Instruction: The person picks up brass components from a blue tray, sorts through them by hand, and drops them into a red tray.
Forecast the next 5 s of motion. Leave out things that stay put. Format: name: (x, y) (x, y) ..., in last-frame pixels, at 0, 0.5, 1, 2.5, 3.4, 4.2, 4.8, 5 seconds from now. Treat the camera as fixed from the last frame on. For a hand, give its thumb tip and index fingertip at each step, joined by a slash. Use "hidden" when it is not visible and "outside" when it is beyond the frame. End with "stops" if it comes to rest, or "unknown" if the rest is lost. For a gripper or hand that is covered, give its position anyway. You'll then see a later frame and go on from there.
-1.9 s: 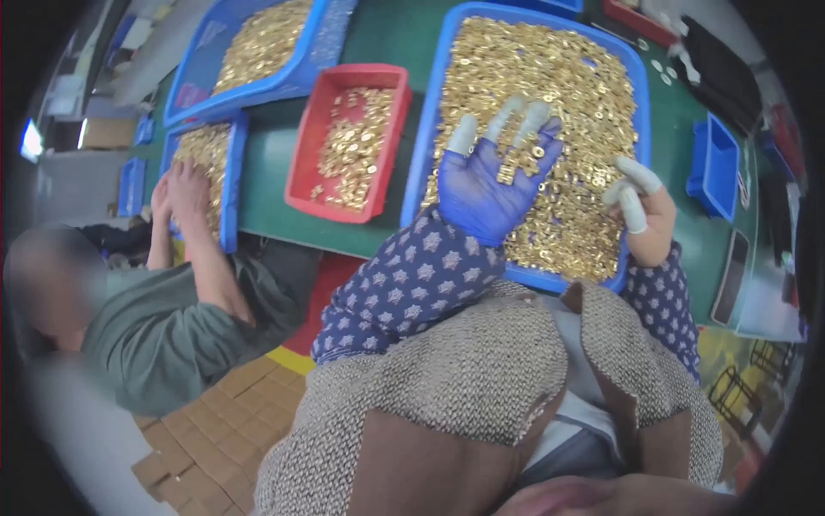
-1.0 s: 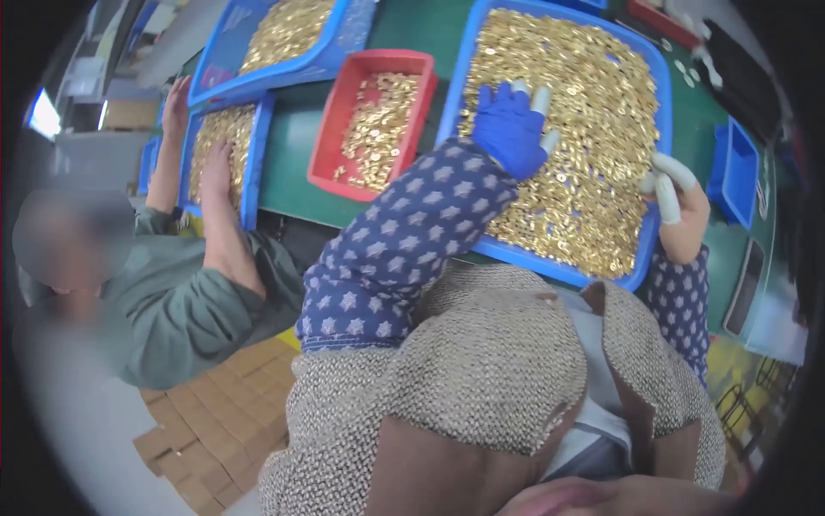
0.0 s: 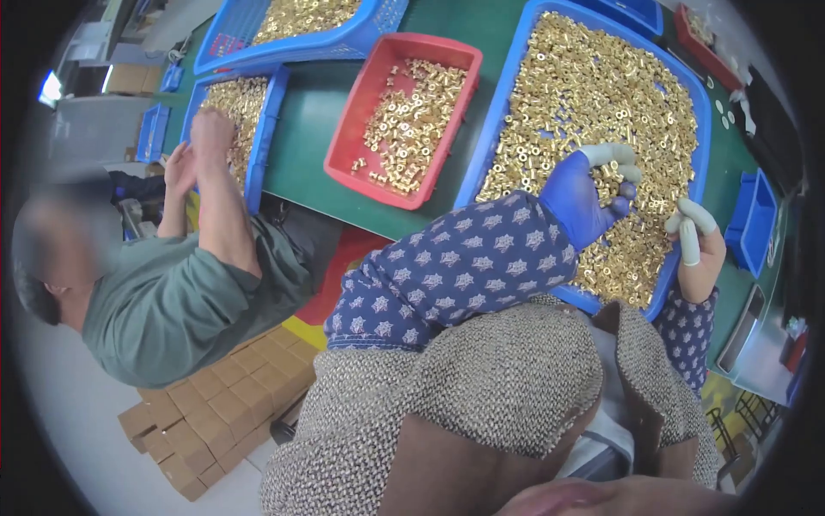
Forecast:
handful of small brass components: (608, 184) (626, 186) (638, 207) (641, 226) (641, 243) stops
left hand: (624, 157)/(627, 154) (613, 145)/(633, 152) (627, 161)/(656, 175) (639, 178)/(665, 197) (653, 194)/(669, 215) (645, 187)/(663, 207) (642, 181)/(666, 208) (647, 180)/(669, 214)
right hand: (685, 221)/(678, 198) (683, 221)/(678, 202) (679, 227)/(673, 210) (677, 221)/(666, 206) (671, 236)/(659, 216) (664, 237)/(660, 215) (663, 242)/(653, 223) (676, 251)/(663, 230)

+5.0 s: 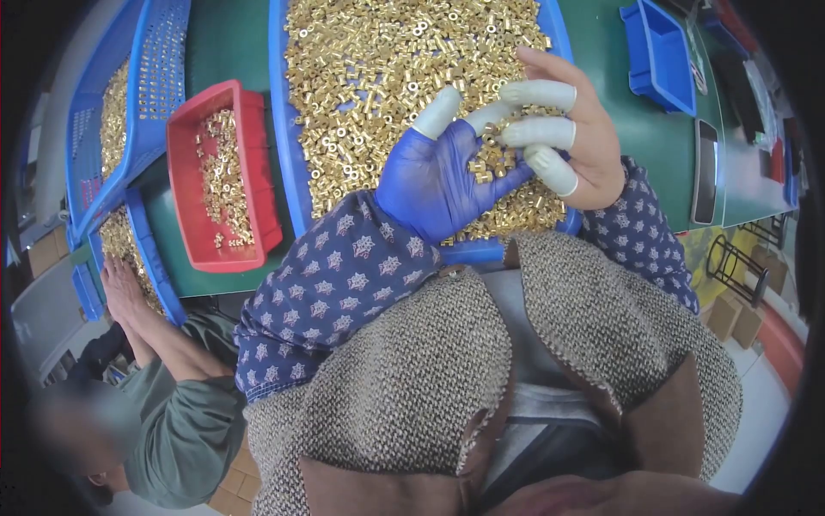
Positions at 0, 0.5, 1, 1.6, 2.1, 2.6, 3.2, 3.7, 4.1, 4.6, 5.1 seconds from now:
handful of small brass components: (492, 157) (488, 154) (484, 150) (483, 148) (451, 121) hidden hidden hidden hidden hidden hidden
handful of small brass components: hidden hidden hidden hidden hidden hidden hidden hidden (341, 118) (353, 111) (457, 127)
left hand: (450, 87)/(521, 102) (431, 85)/(516, 98) (425, 87)/(515, 97) (437, 86)/(511, 90) (395, 71)/(462, 70) (173, 137)/(185, 130) (444, 112)/(443, 71) (451, 87)/(425, 84) (334, 86)/(330, 86) (313, 89)/(331, 60) (412, 87)/(466, 65)
right hand: (544, 148)/(507, 133) (534, 155)/(500, 144) (531, 174)/(493, 154) (514, 185)/(482, 161) (565, 134)/(523, 114) (573, 132)/(530, 119) (623, 104)/(595, 82) (596, 106)/(570, 90) (595, 104)/(573, 90) (581, 101)/(558, 88) (547, 127)/(527, 105)

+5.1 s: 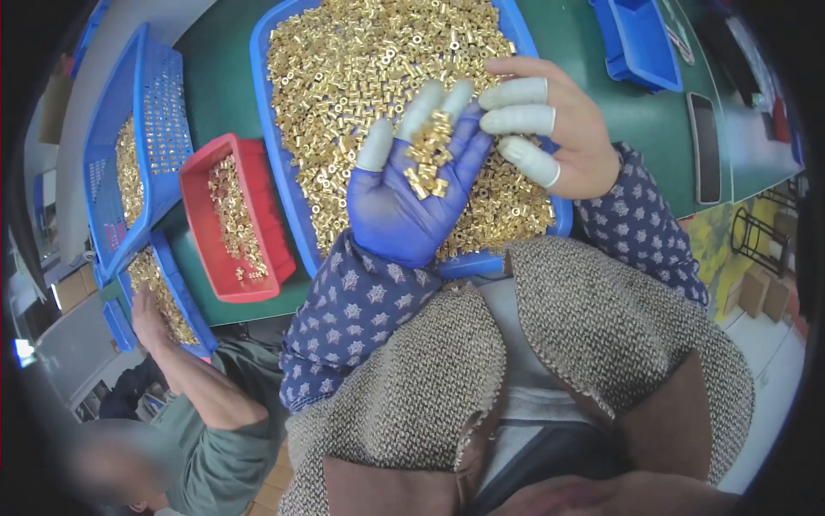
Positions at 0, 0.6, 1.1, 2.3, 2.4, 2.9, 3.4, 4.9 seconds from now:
handful of small brass components: (429, 155) (443, 161) (453, 169) (448, 169) (449, 168) (458, 173) (464, 176) (470, 185)
left hand: (380, 125)/(430, 92) (390, 126)/(450, 104) (404, 128)/(461, 105) (396, 129)/(456, 101) (398, 129)/(452, 101) (418, 127)/(469, 111) (429, 125)/(469, 113) (439, 129)/(480, 113)
right hand: (508, 143)/(485, 126) (493, 149)/(476, 143) (479, 160)/(459, 150) (490, 184)/(470, 157) (483, 183)/(464, 158) (489, 135)/(472, 131) (487, 135)/(477, 132) (490, 153)/(467, 160)

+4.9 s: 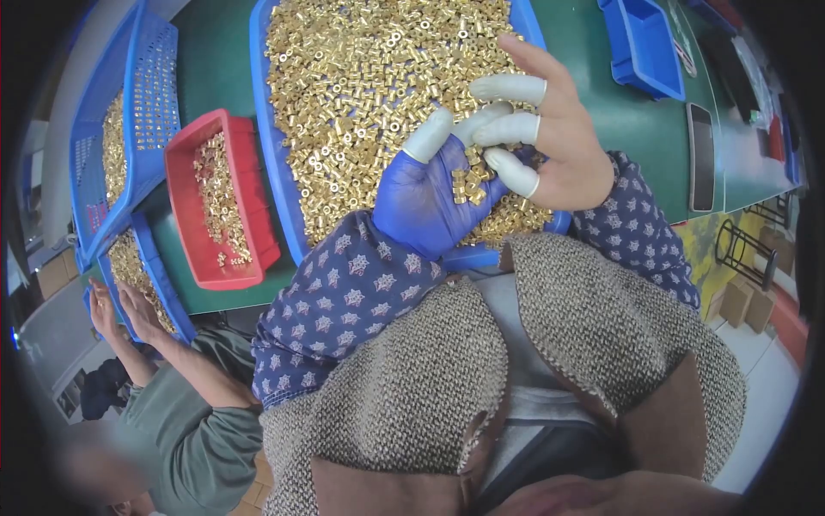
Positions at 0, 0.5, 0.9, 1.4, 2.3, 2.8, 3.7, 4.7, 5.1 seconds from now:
handful of small brass components: (473, 174) (474, 176) (472, 172) (475, 172) (479, 184) (482, 174) (466, 160) (459, 155) (457, 164)
left hand: (447, 114)/(488, 102) (441, 111)/(493, 103) (437, 106)/(508, 112) (441, 106)/(494, 106) (459, 114)/(501, 107) (446, 111)/(516, 124) (412, 105)/(486, 110) (404, 102)/(481, 104) (409, 106)/(474, 102)
right hand: (498, 142)/(476, 146) (500, 136)/(472, 143) (490, 140)/(484, 126) (501, 137)/(491, 120) (490, 141)/(477, 125) (508, 121)/(504, 85) (525, 108)/(511, 108) (513, 116)/(492, 121) (473, 190)/(471, 173)

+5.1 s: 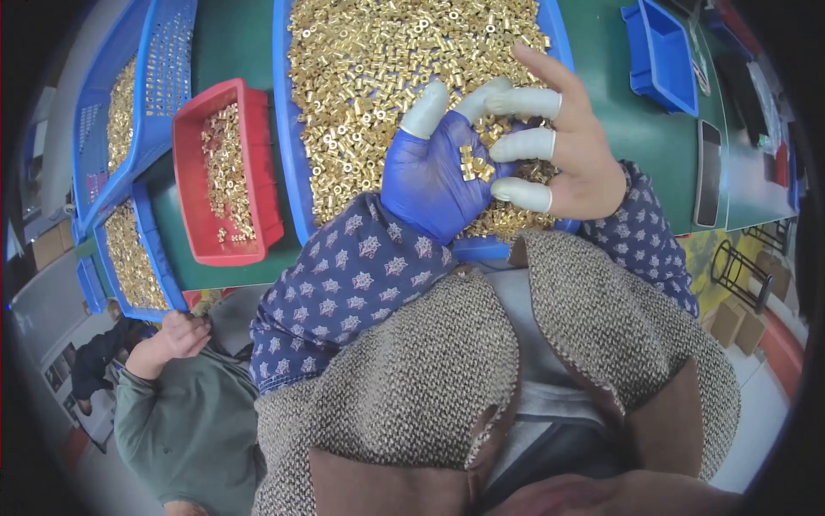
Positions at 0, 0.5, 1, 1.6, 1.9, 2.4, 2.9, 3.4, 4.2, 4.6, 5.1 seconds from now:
handful of small brass components: (482, 151) (481, 155) (485, 159) (486, 159) (495, 143) (347, 141) hidden hidden hidden hidden hidden
left hand: (439, 89)/(505, 92) (444, 94)/(500, 101) (450, 95)/(517, 85) (465, 99)/(508, 91) (459, 97)/(518, 99) (274, 130)/(333, 90) (325, 141)/(304, 83) (517, 111)/(547, 72) (487, 143)/(517, 91) (466, 204)/(495, 160) (472, 177)/(476, 151)
right hand: (496, 179)/(498, 160) (501, 167)/(481, 149) (500, 171)/(488, 173) (489, 161)/(483, 155) (562, 116)/(536, 89) (575, 98)/(543, 75) (611, 81)/(587, 58) (642, 63)/(625, 43) (629, 69)/(615, 51) (621, 70)/(606, 50) (610, 70)/(594, 51)

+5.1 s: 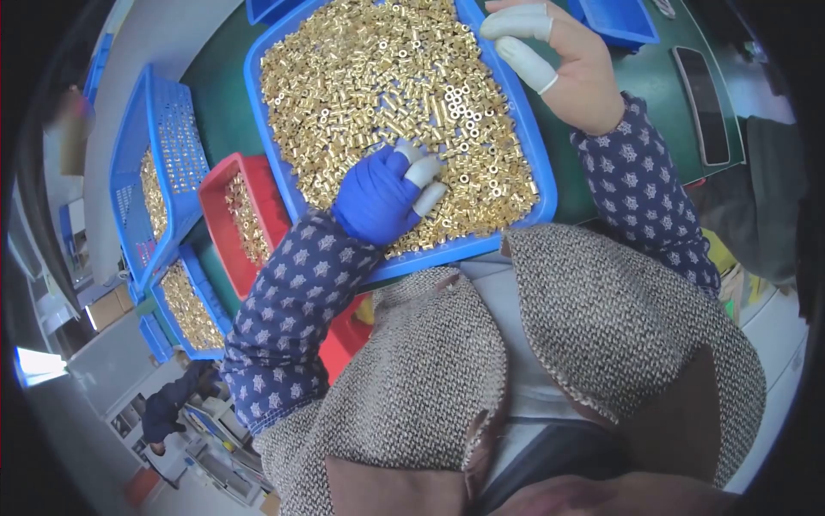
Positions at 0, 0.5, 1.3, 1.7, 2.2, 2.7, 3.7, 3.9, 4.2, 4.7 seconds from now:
handful of small brass components: hidden (335, 189) (362, 152) (380, 154) (408, 153) (407, 157) (430, 164) stops
left hand: (440, 186)/(436, 162) (297, 148)/(297, 141) (318, 150)/(320, 107) (338, 139)/(364, 101) (359, 138)/(401, 96) (366, 132)/(397, 113) (396, 132)/(426, 113) (395, 128)/(429, 108) (387, 130)/(429, 110) (385, 124)/(424, 121)
right hand: (506, 40)/(482, 29) (501, 51)/(476, 40) (483, 67)/(459, 67) (481, 72)/(457, 70) (450, 134)/(418, 139) (448, 149)/(423, 145) (440, 136)/(420, 128) (442, 145)/(415, 138) (449, 139)/(422, 133) (447, 162)/(423, 150)

